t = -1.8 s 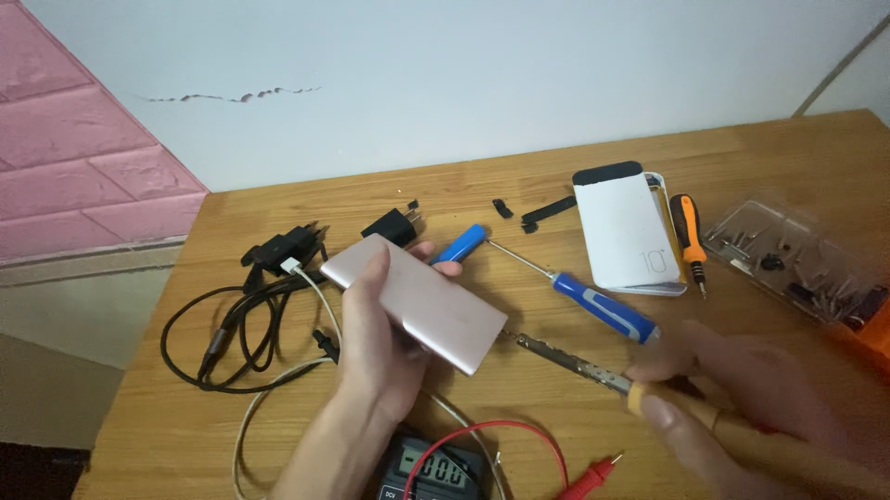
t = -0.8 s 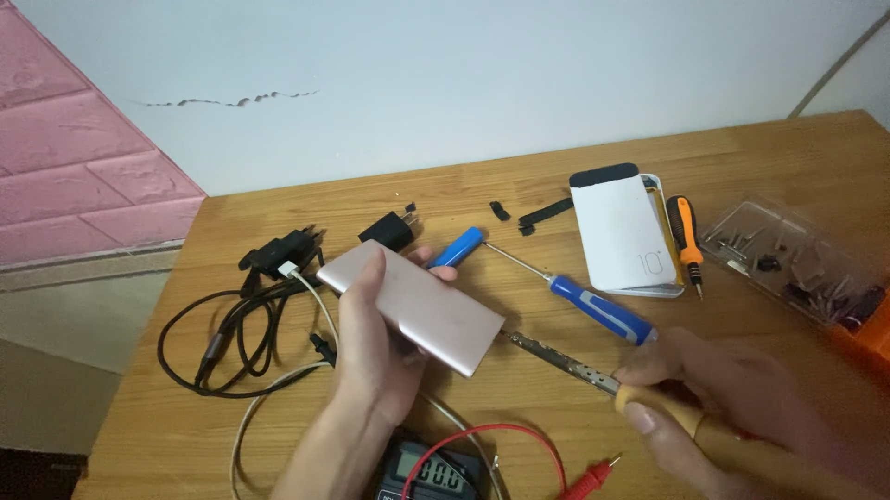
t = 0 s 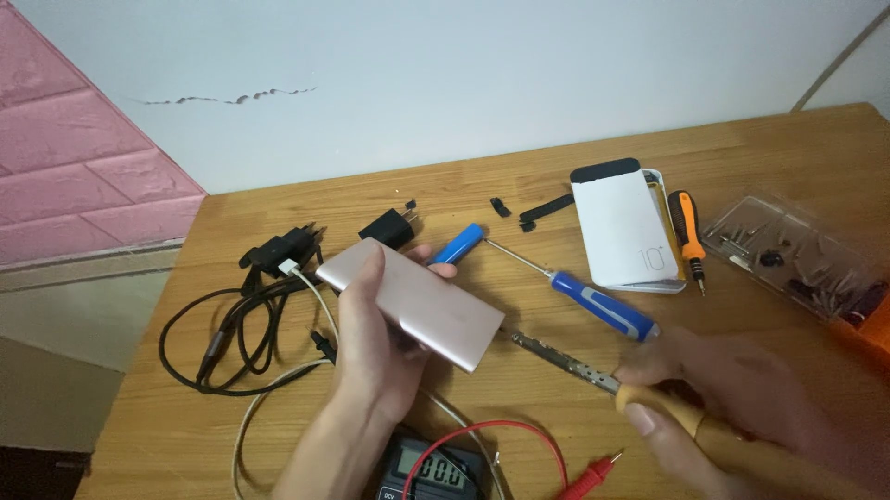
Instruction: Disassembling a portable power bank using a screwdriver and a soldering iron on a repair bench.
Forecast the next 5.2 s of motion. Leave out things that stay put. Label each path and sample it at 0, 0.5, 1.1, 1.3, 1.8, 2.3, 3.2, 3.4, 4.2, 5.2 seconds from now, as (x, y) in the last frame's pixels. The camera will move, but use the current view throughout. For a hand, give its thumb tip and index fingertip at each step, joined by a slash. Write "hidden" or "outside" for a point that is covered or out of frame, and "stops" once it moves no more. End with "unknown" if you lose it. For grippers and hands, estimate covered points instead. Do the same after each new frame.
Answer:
right hand: (642, 420)/(632, 391) (637, 428)/(632, 394) (634, 433)/(631, 398) (638, 438)/(635, 413) (655, 432)/(638, 404) (662, 431)/(647, 402) (648, 427)/(642, 402) (657, 430)/(641, 401) (649, 435)/(638, 400) (639, 449)/(633, 419)

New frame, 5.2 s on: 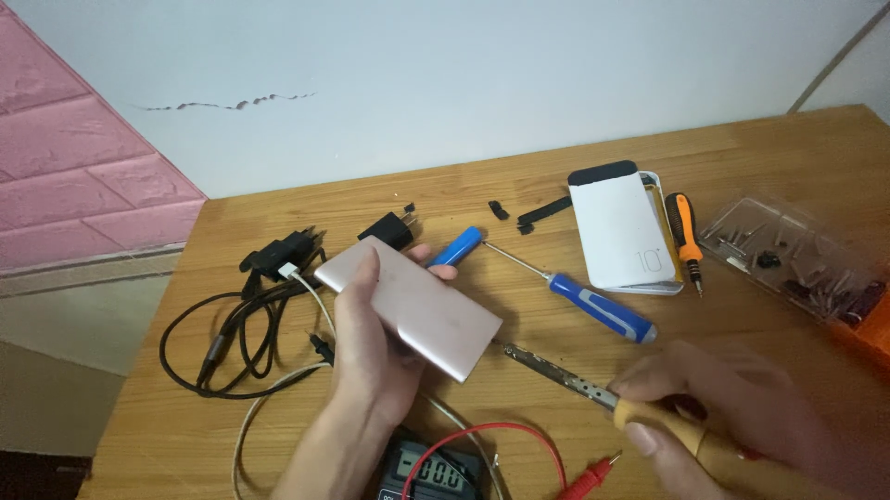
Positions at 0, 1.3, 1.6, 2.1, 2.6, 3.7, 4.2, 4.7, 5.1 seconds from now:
wooden-handled soldering iron: (640, 417) (646, 430) (645, 434) (648, 428) (643, 429) (639, 419) (651, 427) (644, 421) (647, 428)
right hand: (635, 445)/(629, 416) (644, 462)/(641, 431) (639, 461)/(642, 437) (637, 458)/(640, 433) (639, 454)/(638, 431) (642, 445)/(632, 425) (657, 453)/(664, 436) (652, 449)/(664, 439) (660, 458)/(662, 429)

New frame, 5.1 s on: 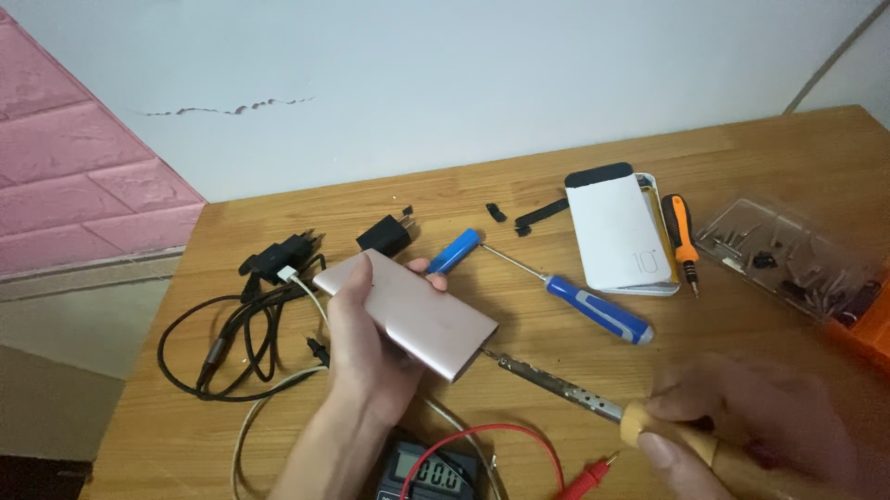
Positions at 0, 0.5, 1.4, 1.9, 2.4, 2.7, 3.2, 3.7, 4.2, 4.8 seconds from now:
wooden-handled soldering iron: (645, 428) (637, 422) (633, 428) (639, 409) (593, 405) (600, 391) (720, 344) (680, 379) (657, 398) (645, 405)
left hand: (355, 259)/(426, 258) (354, 256)/(425, 258) (354, 255)/(422, 257) (356, 257)/(427, 260) (345, 258)/(437, 253) (329, 262)/(437, 253) (318, 260)/(429, 240) (313, 261)/(401, 249) (317, 257)/(423, 241) (324, 250)/(437, 243)
right hand: (658, 458)/(660, 429) (635, 451)/(656, 437) (637, 465)/(653, 430) (638, 437)/(631, 387) (590, 432)/(555, 400) (598, 429)/(562, 369) (694, 373)/(692, 370) (711, 384)/(699, 385) (691, 405)/(690, 403) (679, 419)/(676, 400)

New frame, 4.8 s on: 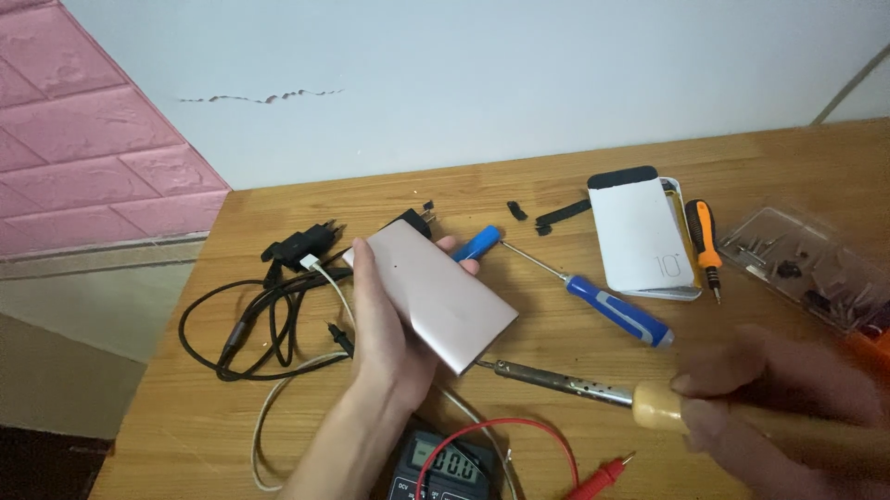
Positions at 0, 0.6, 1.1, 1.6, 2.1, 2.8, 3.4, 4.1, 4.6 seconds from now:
wooden-handled soldering iron: (661, 407) (651, 410) (650, 411) (639, 414) (663, 409) (655, 410) (655, 402) stops
left hand: (349, 240)/(458, 239) (396, 240)/(464, 240) (422, 249)/(464, 238) (426, 250)/(464, 236) (402, 244)/(458, 242) (395, 246)/(452, 244) stops
right hand: (695, 422)/(693, 403) (682, 427)/(677, 416) (682, 426)/(678, 419) (671, 442)/(669, 428) (700, 428)/(697, 409) (685, 426)/(688, 421) (690, 416)/(689, 409) (679, 439)/(669, 418) (669, 431)/(665, 421)

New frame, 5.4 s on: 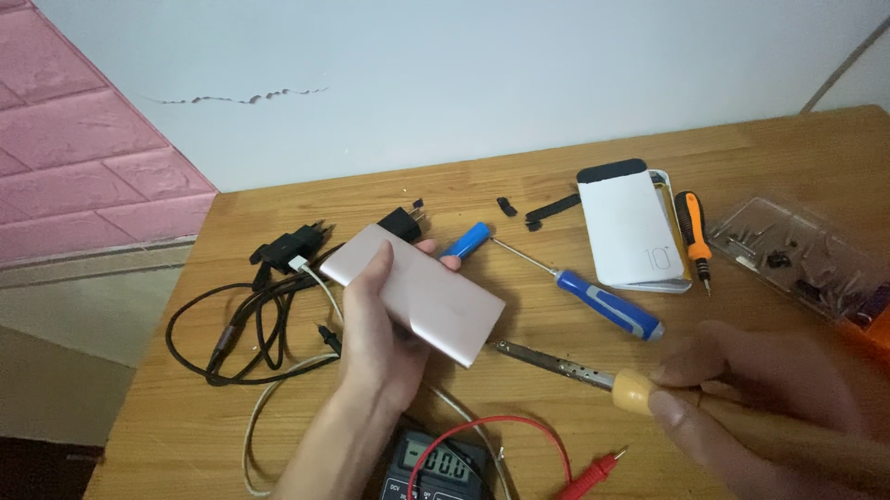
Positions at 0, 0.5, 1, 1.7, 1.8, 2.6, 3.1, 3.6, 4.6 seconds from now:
pink metal power bank: (413, 294) (413, 295) (414, 296) (423, 295) (423, 297) (429, 284) (433, 289) (432, 287) (444, 288)
wooden-handled soldering iron: (640, 393) (640, 386) (642, 380) (636, 384) (636, 388) (634, 396) (633, 420) stops
left hand: (378, 246)/(436, 242) (377, 245)/(437, 241) (378, 248)/(436, 243) (410, 249)/(434, 253) (417, 249)/(440, 255) (431, 240)/(454, 278) (435, 234)/(452, 295) (430, 234)/(453, 292) (468, 257)/(455, 251)
right hand: (666, 420)/(656, 406) (668, 415)/(660, 405) (667, 407)/(658, 393) (662, 418)/(647, 399) (660, 419)/(653, 409) (653, 422)/(648, 406) (652, 450)/(660, 433) (660, 445)/(664, 428) (649, 448)/(661, 428)

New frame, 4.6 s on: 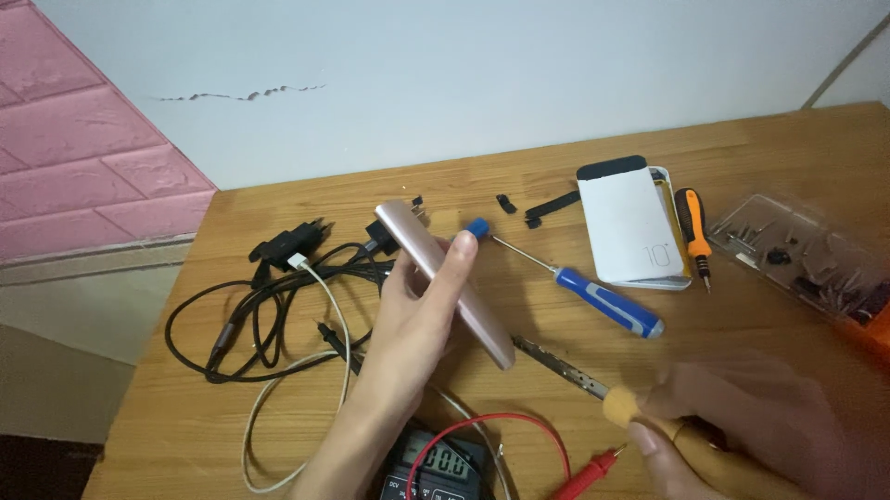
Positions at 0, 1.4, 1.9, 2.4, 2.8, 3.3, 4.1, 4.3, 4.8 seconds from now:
pink metal power bank: (445, 283) (436, 285) (428, 285) stops
wooden-handled soldering iron: (629, 411) (624, 413) (624, 417) (619, 411) (618, 415) (613, 416) (615, 418) (615, 421) (619, 432)
left hand: (470, 251)/(455, 247) (444, 235)/(458, 264) (412, 235)/(445, 255) (404, 233)/(445, 250) (399, 236)/(453, 255) (404, 236)/(447, 250) (429, 244)/(452, 252) (433, 245)/(443, 257) (442, 247)/(426, 255)
right hand: (648, 444)/(660, 424) (642, 454)/(650, 427) (636, 456)/(642, 442) (634, 456)/(643, 431) (631, 456)/(643, 433) (624, 458)/(635, 431) (624, 462)/(641, 435) (622, 471)/(641, 439) (627, 469)/(639, 447)

